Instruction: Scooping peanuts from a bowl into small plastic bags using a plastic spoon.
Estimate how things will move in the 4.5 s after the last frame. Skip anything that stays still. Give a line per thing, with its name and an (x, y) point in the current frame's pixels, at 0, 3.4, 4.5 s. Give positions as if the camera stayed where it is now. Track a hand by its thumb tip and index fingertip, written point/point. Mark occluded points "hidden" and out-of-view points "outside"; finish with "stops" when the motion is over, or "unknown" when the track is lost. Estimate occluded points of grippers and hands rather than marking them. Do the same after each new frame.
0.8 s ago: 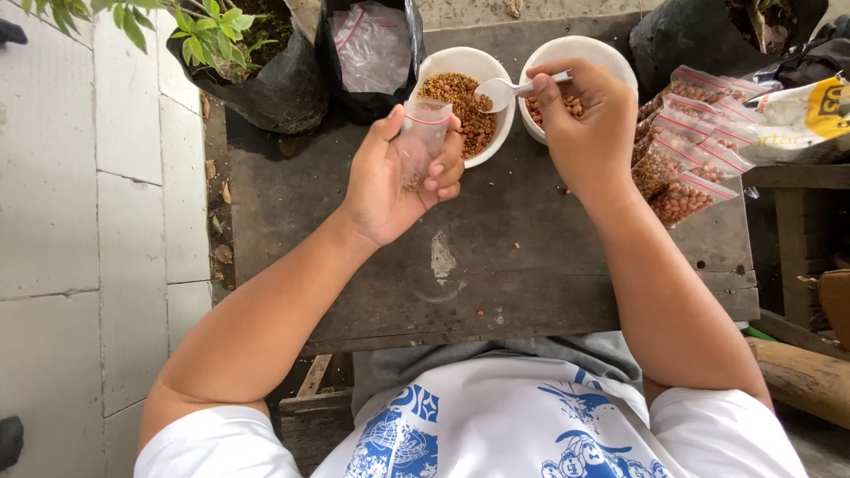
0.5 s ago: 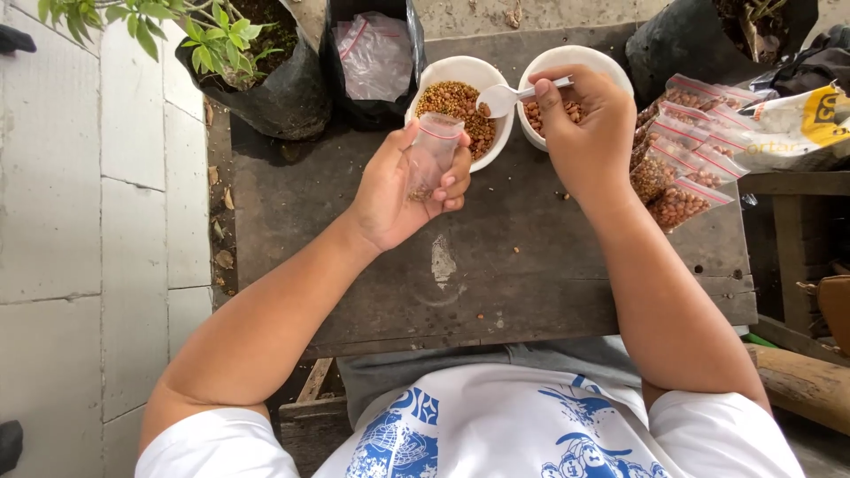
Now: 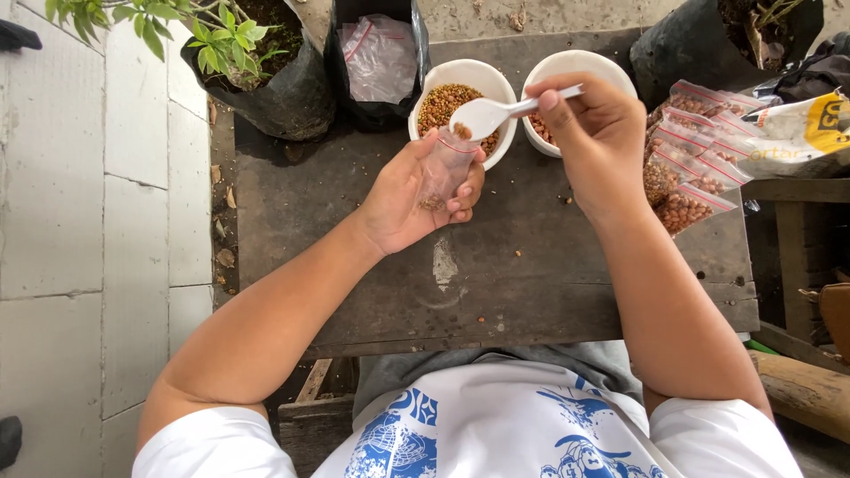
white plastic spoon: (513, 109) (478, 167) (498, 115)
small clear zip bag with red seal: (445, 170) (446, 183) (402, 133)
left hand: (437, 130)/(480, 162) (430, 180)/(468, 183) (375, 101)/(438, 109)
right hand: (542, 94)/(529, 95) (528, 440)/(496, 442) (511, 111)/(506, 125)

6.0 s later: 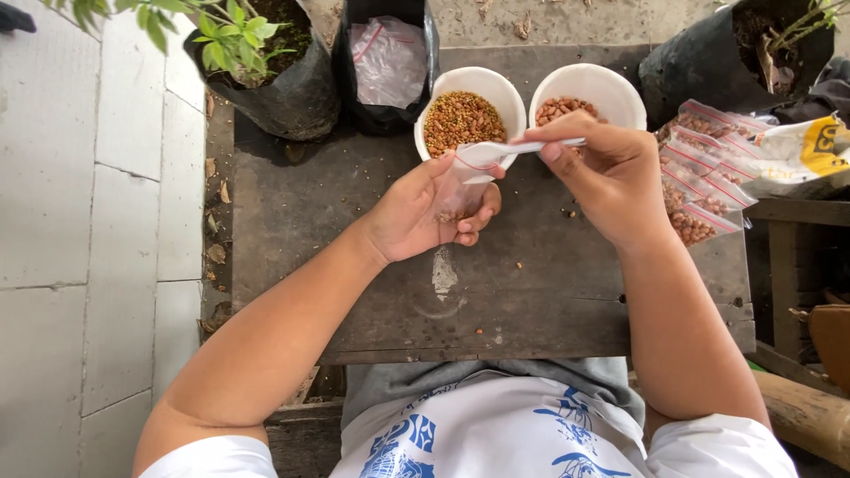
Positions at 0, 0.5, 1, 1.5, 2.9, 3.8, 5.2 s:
white plastic spoon: (518, 149) (525, 134) (531, 122) (545, 115) (543, 114) (538, 118) (529, 126)
small clear zip bag with red seal: (460, 189) (448, 173) (450, 175) (459, 184) (454, 181) (450, 176) (442, 168)
left hand: (446, 152)/(505, 181) (430, 139)/(490, 167) (433, 141)/(489, 170) (455, 153)/(495, 187) (438, 146)/(480, 189) (434, 142)/(492, 168) (420, 132)/(483, 160)
right hand: (540, 145)/(530, 135) (529, 136)/(520, 134) (547, 120)/(542, 115) (569, 102)/(560, 106) (572, 115)/(564, 105) (557, 110)/(549, 106) (538, 124)/(525, 120)

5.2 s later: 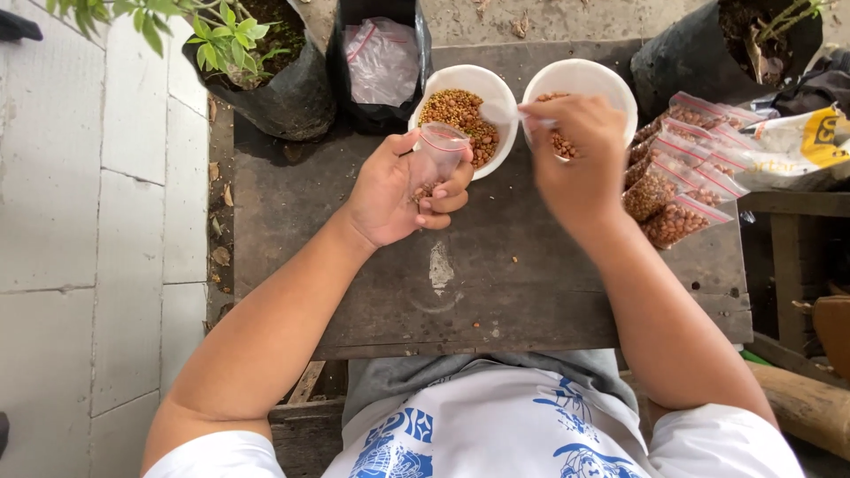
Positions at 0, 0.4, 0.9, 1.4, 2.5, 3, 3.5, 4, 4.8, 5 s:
white plastic spoon: (519, 118) (520, 121) (532, 109) (507, 146) (505, 134) (517, 119) (504, 139) (493, 149) (501, 141) (508, 130)
small clear zip bag with red seal: (436, 162) (438, 161) (450, 171) (451, 183) (421, 153) (433, 167) (445, 182) (444, 177) (431, 161) (432, 162)
left hand: (413, 127)/(475, 153) (421, 131)/(478, 156) (440, 142)/(480, 177) (439, 149)/(490, 178) (398, 127)/(455, 150) (417, 138)/(468, 165) (435, 147)/(485, 174) (433, 146)/(485, 173) (413, 133)/(465, 157) (413, 132)/(466, 157)
right hand: (528, 116)/(515, 112) (531, 110)/(525, 112) (567, 96)/(555, 95) (528, 131)/(520, 126) (512, 140)/(504, 131) (536, 111)/(530, 110) (529, 125)/(520, 125) (514, 144)/(498, 130) (503, 140)/(497, 135) (515, 126)/(509, 124)

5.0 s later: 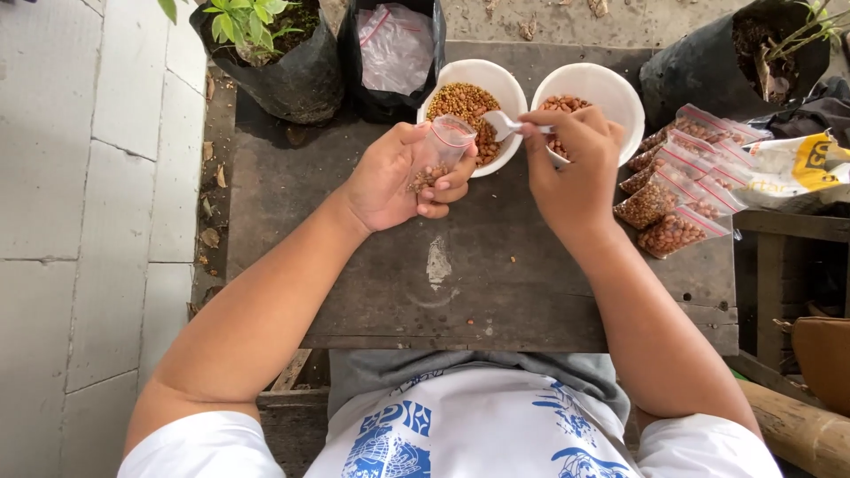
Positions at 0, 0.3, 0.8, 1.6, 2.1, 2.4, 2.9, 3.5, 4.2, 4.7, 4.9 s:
white plastic spoon: (519, 127) (533, 116) (529, 122) (509, 141) (514, 136) (539, 109) (521, 129) (542, 113) (508, 144) (526, 116) (512, 125)
small clear zip bag with red seal: (441, 154) (445, 159) (449, 159) (455, 174) (454, 173) (438, 155) (438, 152) (453, 168) (454, 172) (434, 152) (427, 143)
left hand: (424, 123)/(475, 151) (429, 125)/(480, 156) (434, 127)/(486, 160) (447, 140)/(498, 171) (445, 140)/(503, 167) (418, 120)/(475, 151) (418, 116)/(476, 150) (442, 133)/(492, 166) (444, 138)/(496, 169) (408, 115)/(470, 147) (400, 108)/(464, 138)
right hand: (526, 124)/(521, 121) (555, 105)/(544, 107) (551, 109)/(543, 109) (540, 126)/(530, 116) (535, 124)/(527, 115) (562, 104)/(554, 99) (534, 121)/(529, 125) (567, 99)/(556, 105) (529, 139)/(518, 127) (544, 110)/(542, 105) (526, 122)/(521, 116)

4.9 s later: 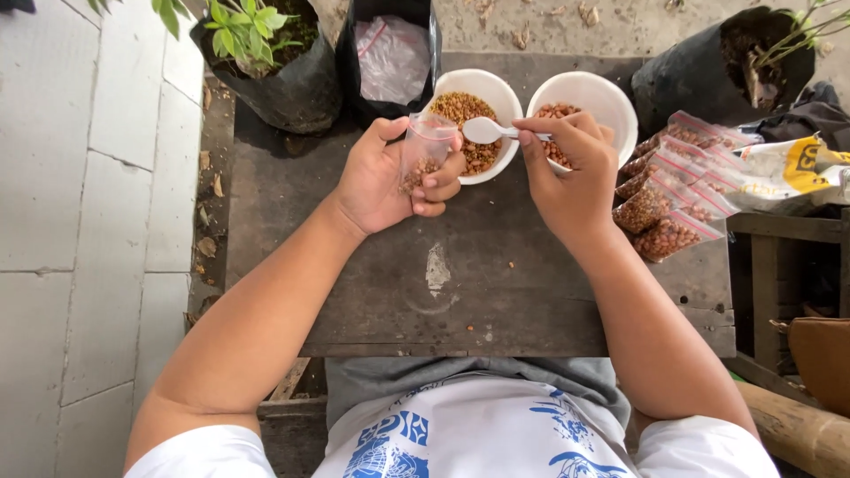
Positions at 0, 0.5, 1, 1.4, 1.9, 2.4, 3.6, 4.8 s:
white plastic spoon: (509, 133) (505, 141) (530, 123) (521, 136) (499, 155) (535, 127) (540, 123) (516, 138)
small clear zip bag with red seal: (425, 151) (427, 152) (440, 168) (447, 182) (448, 180) (422, 151) (443, 173) (445, 179)
left hand: (399, 117)/(462, 146) (405, 120)/(464, 147) (428, 146)/(466, 172) (433, 145)/(492, 179) (436, 148)/(489, 174) (401, 117)/(458, 142) (432, 140)/(482, 170) (437, 144)/(490, 176)
right hand: (522, 130)/(517, 124) (518, 136)/(512, 141) (552, 113)/(544, 113) (547, 118)/(536, 116) (515, 147)/(503, 139) (555, 116)/(544, 120) (566, 106)/(553, 110) (543, 131)/(530, 120)

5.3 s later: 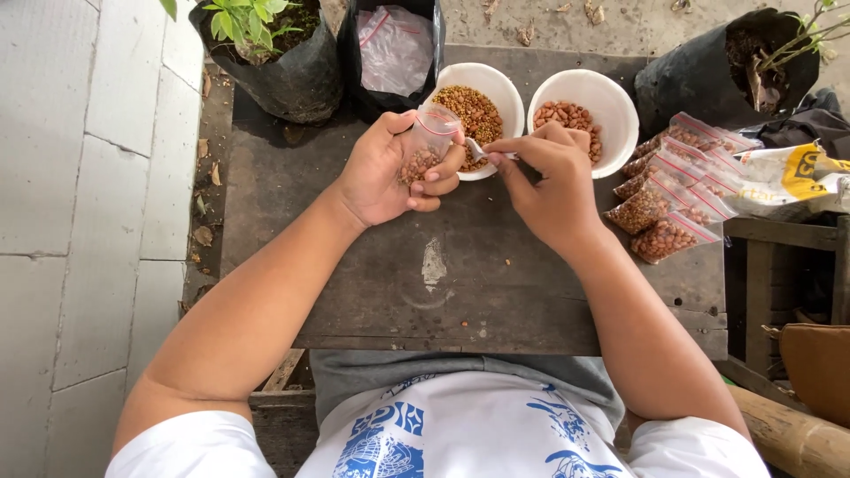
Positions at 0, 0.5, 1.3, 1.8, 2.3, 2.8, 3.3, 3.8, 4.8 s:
white plastic spoon: (493, 155) (534, 118) (505, 150) (543, 113) (504, 130) (490, 159) (529, 122) (508, 145) (527, 122)
small clear zip bag with red seal: (426, 146) (442, 163) (447, 174) (441, 165) (427, 147) (424, 146) (443, 167) (451, 177) (450, 169)
left hand: (409, 111)/(469, 138) (430, 130)/(482, 158) (447, 143)/(489, 174) (421, 124)/(481, 155) (402, 107)/(462, 144) (411, 111)/(449, 148) (434, 132)/(479, 172) (443, 135)/(485, 191) (446, 144)/(484, 177)
right hand: (496, 156)/(492, 149) (556, 109)/(548, 112) (533, 135)/(520, 128) (581, 109)/(567, 104) (515, 135)/(506, 129) (492, 160)/(487, 164) (560, 109)/(545, 112) (531, 134)/(523, 128) (553, 110)/(542, 112)

